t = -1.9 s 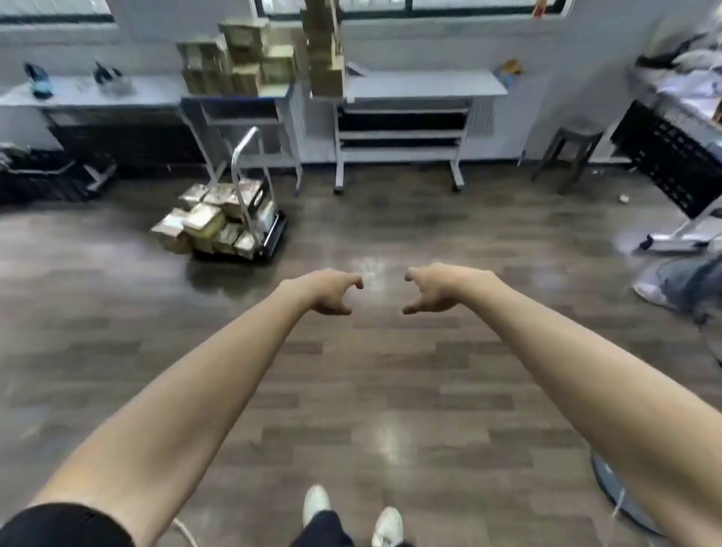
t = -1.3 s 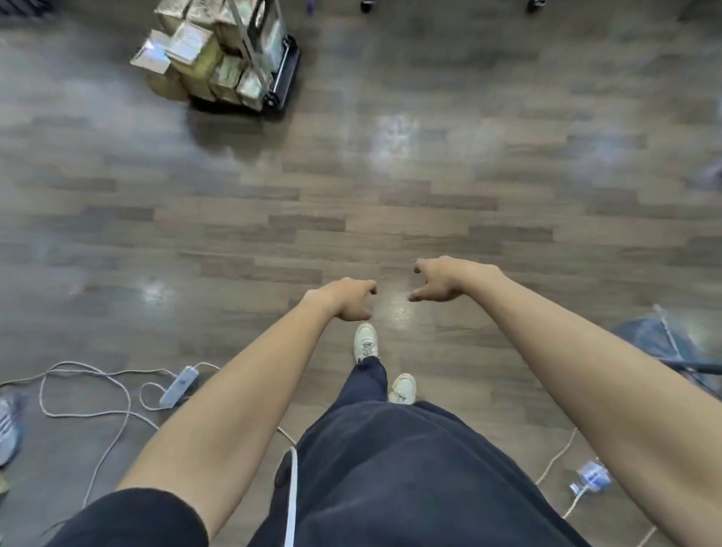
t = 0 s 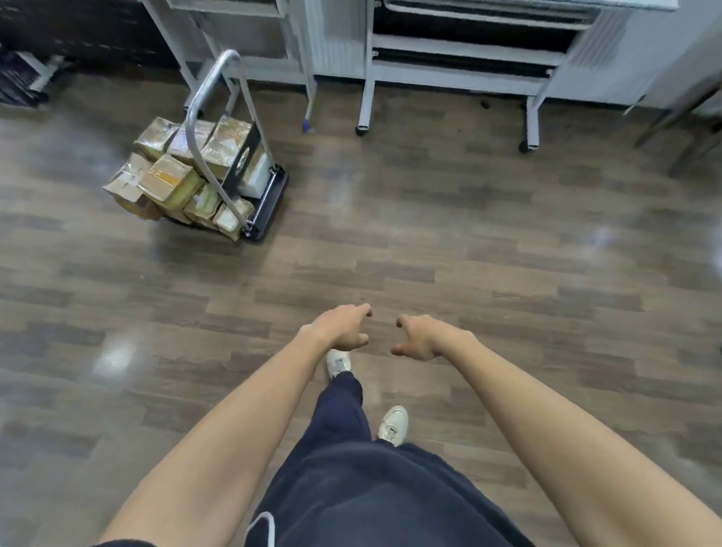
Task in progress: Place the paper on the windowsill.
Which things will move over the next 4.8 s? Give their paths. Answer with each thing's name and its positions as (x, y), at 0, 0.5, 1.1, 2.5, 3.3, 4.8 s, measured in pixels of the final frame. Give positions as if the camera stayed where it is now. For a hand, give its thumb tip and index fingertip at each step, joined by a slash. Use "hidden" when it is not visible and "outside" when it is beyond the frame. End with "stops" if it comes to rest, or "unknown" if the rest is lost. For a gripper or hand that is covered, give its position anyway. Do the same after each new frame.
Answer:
left hand: (364, 336)/(367, 313) (375, 178)/(377, 167) (402, 74)/(403, 70) outside outside outside
right hand: (391, 349)/(401, 323) (402, 185)/(414, 175) (441, 76)/(447, 76) outside outside outside

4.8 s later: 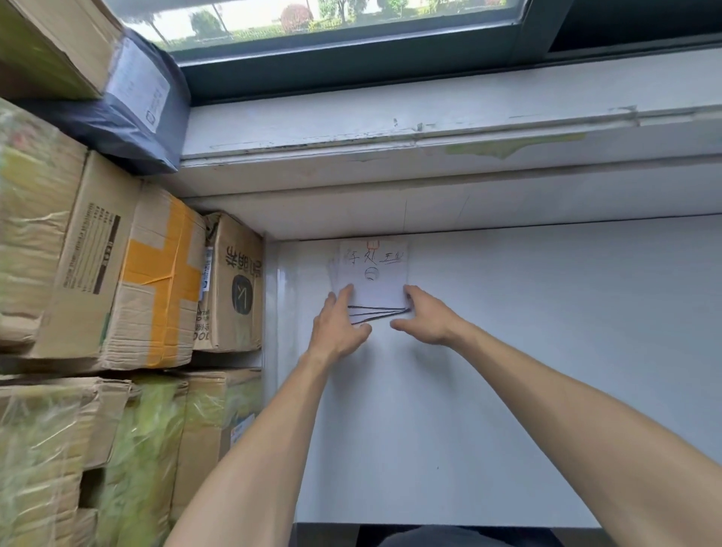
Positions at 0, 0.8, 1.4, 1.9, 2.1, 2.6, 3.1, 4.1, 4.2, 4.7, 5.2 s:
white paper card marked 待处理: (373, 273) (417, 296) (422, 206) (337, 38) (301, 42) (281, 46) (283, 46) (282, 59) stops
white paper card marked 异常: hidden hidden (391, 286) (362, 263) (359, 257) (357, 268) (360, 276) (349, 281) (351, 277) (385, 261) (393, 298)
left hand: (367, 327)/(350, 287) (389, 341)/(382, 319) (366, 315)/(361, 290) (341, 299)/(335, 273) (332, 292)/(330, 268) (332, 297)/(330, 274) (336, 305)/(335, 283) (328, 317)/(324, 291) (330, 316)/(327, 291) (332, 296)/(323, 293) (307, 387)/(283, 341)
right hand: (395, 321)/(401, 305) (457, 327)/(451, 324) (471, 234)/(476, 230) (400, 51)/(393, 52) (364, 41)/(358, 44) (342, 51)/(332, 56) (351, 52)/(342, 66) (339, 114)/(354, 98) (357, 185)/(368, 172) (409, 258)/(408, 250) (415, 294)/(416, 290)

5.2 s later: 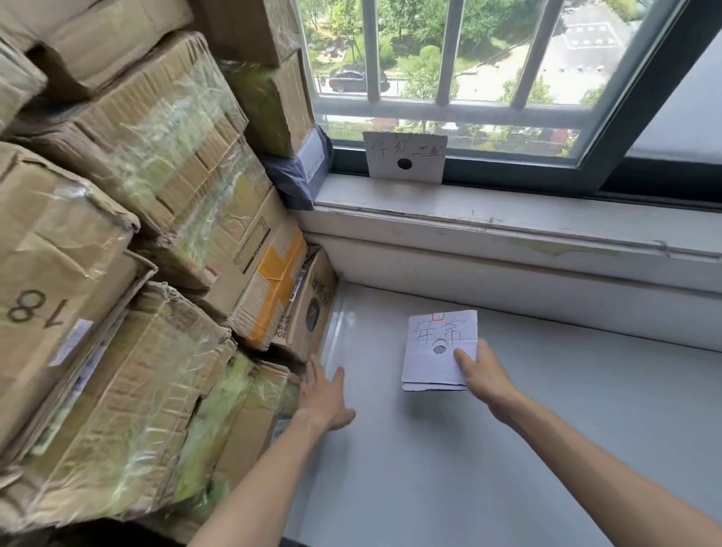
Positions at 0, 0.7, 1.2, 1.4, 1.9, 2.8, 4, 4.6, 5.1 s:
white paper card marked 异常: (440, 348) (427, 343) (424, 349) (435, 350) (473, 372) (522, 406) (536, 412) (555, 442) (561, 457)
long clear plastic divider: (319, 389) (319, 391) (344, 396) (351, 391) (400, 414) (432, 435) (450, 443) (446, 452) (446, 455)
short clear plastic divider: hidden hidden hidden hidden hidden hidden hidden (475, 448) (500, 458)
left hand: (345, 407)/(334, 363) (360, 398)/(338, 360) (365, 401)/(354, 357) (337, 405)/(336, 379) (380, 427)/(385, 407) (414, 432)/(418, 381) (451, 441)/(458, 386) (471, 458)/(445, 407) (491, 452)/(476, 415)
right hand: (460, 350)/(461, 346) (446, 345)/(446, 340) (444, 350)/(442, 346) (454, 354)/(453, 349) (495, 377)/(492, 369) (549, 413)/(546, 408) (562, 419)/(559, 414) (580, 453)/(577, 444) (589, 470)/(586, 461)

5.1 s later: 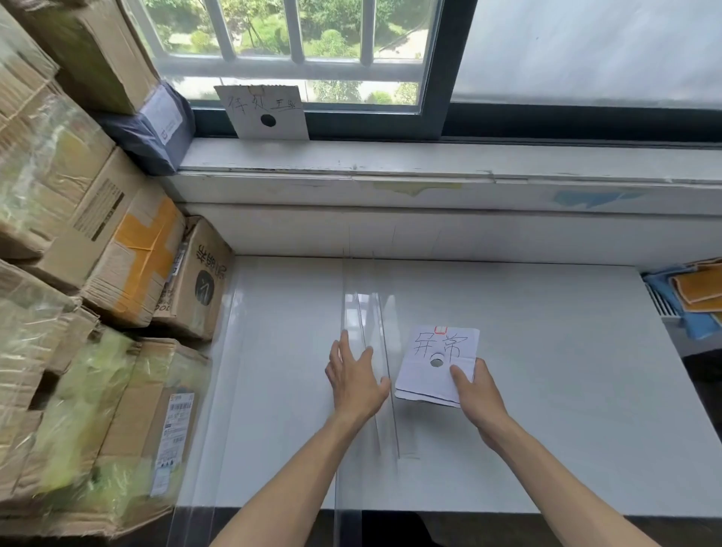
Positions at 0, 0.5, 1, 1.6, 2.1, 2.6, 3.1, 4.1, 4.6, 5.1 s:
white paper card marked 异常: (438, 363) (479, 378) (548, 385) (548, 368) (540, 361) (522, 353) (525, 355) (674, 364) (679, 361) (678, 359)
short clear plastic divider: (391, 378) (399, 367) (450, 373) (465, 367) (459, 360) (463, 345) (466, 349) (460, 367) stops
short clear plastic divider: hidden hidden hidden hidden hidden (484, 343) (490, 347) (587, 371) (613, 365) (617, 365)
left hand: (382, 374)/(370, 347) (400, 394)/(402, 394) (456, 407)/(459, 406) (467, 390)/(471, 390) (469, 374)/(465, 378) (467, 378)/(467, 373) (472, 380)/(471, 371) (577, 389)/(572, 374) (600, 384)/(593, 345) (612, 369)/(600, 359)
right hand: (457, 367)/(456, 362) (500, 383)/(498, 377) (572, 391)/(566, 384) (569, 373)/(565, 367) (561, 365)/(557, 360) (543, 357)/(541, 352) (545, 358)/(542, 352) (700, 368)/(690, 361) (708, 365)/(698, 357) (703, 363)/(694, 356)

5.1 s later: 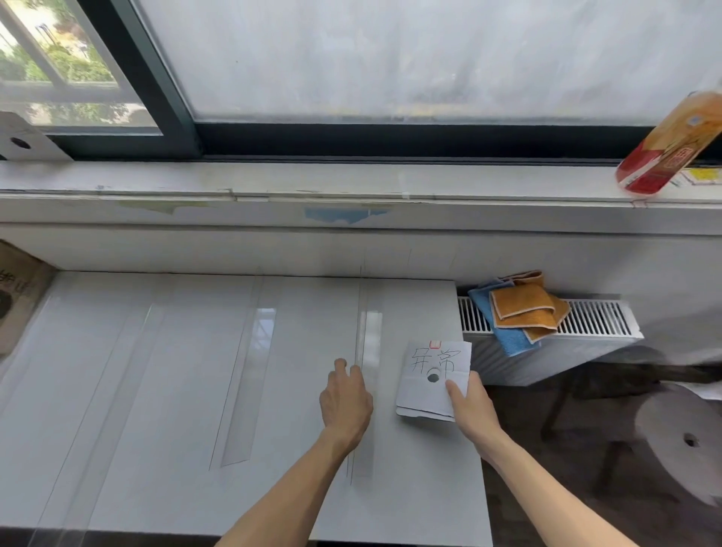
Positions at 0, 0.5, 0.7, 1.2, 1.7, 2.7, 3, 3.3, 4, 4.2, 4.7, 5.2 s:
white paper card marked 异常: (433, 378) (448, 396) (464, 400) (504, 407) (498, 391) (499, 378) (506, 372) (506, 329) (289, 265) (232, 258) (130, 154) (137, 132)
white paper card marked 处理中: hidden hidden hidden hidden hidden hidden hidden hidden hidden (174, 283) (108, 263) (101, 247)
short clear plastic divider: hidden (377, 391) (393, 393) (441, 400) (445, 395) (454, 393) (455, 393) (452, 369) stops
left hand: (353, 388)/(353, 377) (361, 379)/(363, 357) (373, 381)/(378, 360) (416, 393)/(421, 367) (444, 426)/(436, 362) (460, 424)/(447, 361) (459, 424)/(446, 361) (437, 390)/(420, 333) (260, 316)/(224, 256) (188, 315)/(146, 260) (98, 295)/(63, 246) (89, 281)/(94, 239)
right hand: (451, 382)/(452, 374) (467, 400)/(465, 389) (482, 406)/(480, 395) (520, 414)/(524, 408) (511, 398)/(513, 391) (510, 381)/(513, 376) (522, 376)/(524, 375) (518, 336)/(523, 330) (318, 273)/(313, 279) (263, 266)/(265, 270) (164, 165)/(162, 168) (173, 137)/(170, 145)

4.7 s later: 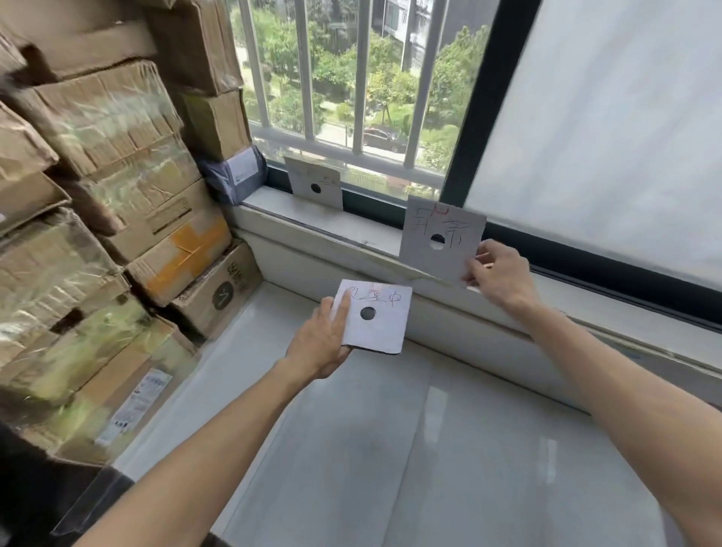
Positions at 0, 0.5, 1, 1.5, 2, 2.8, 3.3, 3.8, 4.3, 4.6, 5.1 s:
white paper card marked 异常: (440, 239) (429, 214) (420, 214) stops
white paper card marked 处理中: (371, 316) (362, 297) (367, 294) (375, 301) (435, 317) (648, 303) (586, 259) (568, 255) (571, 260) stops
white paper card marked 已完成: hidden hidden hidden hidden hidden (560, 353) (526, 337) (525, 325) (524, 331) (562, 345) outside
left hand: (353, 340)/(343, 289) (341, 322)/(361, 289) (342, 315)/(363, 285) (348, 323)/(373, 291) (398, 335)/(425, 297) (523, 358)/(547, 321) (491, 346)/(512, 309) (488, 330)/(514, 294) (489, 339)/(513, 304) (529, 351)/(551, 314) (685, 395)/(707, 331)
right hand: (469, 259)/(464, 259) (463, 229)/(453, 233) (454, 228)/(445, 234) (461, 236)/(453, 240) (460, 324)/(470, 324) (676, 318)/(679, 304) (621, 269)/(613, 265) (603, 264)/(595, 261) (604, 275)/(598, 271) (618, 313)/(623, 325) outside

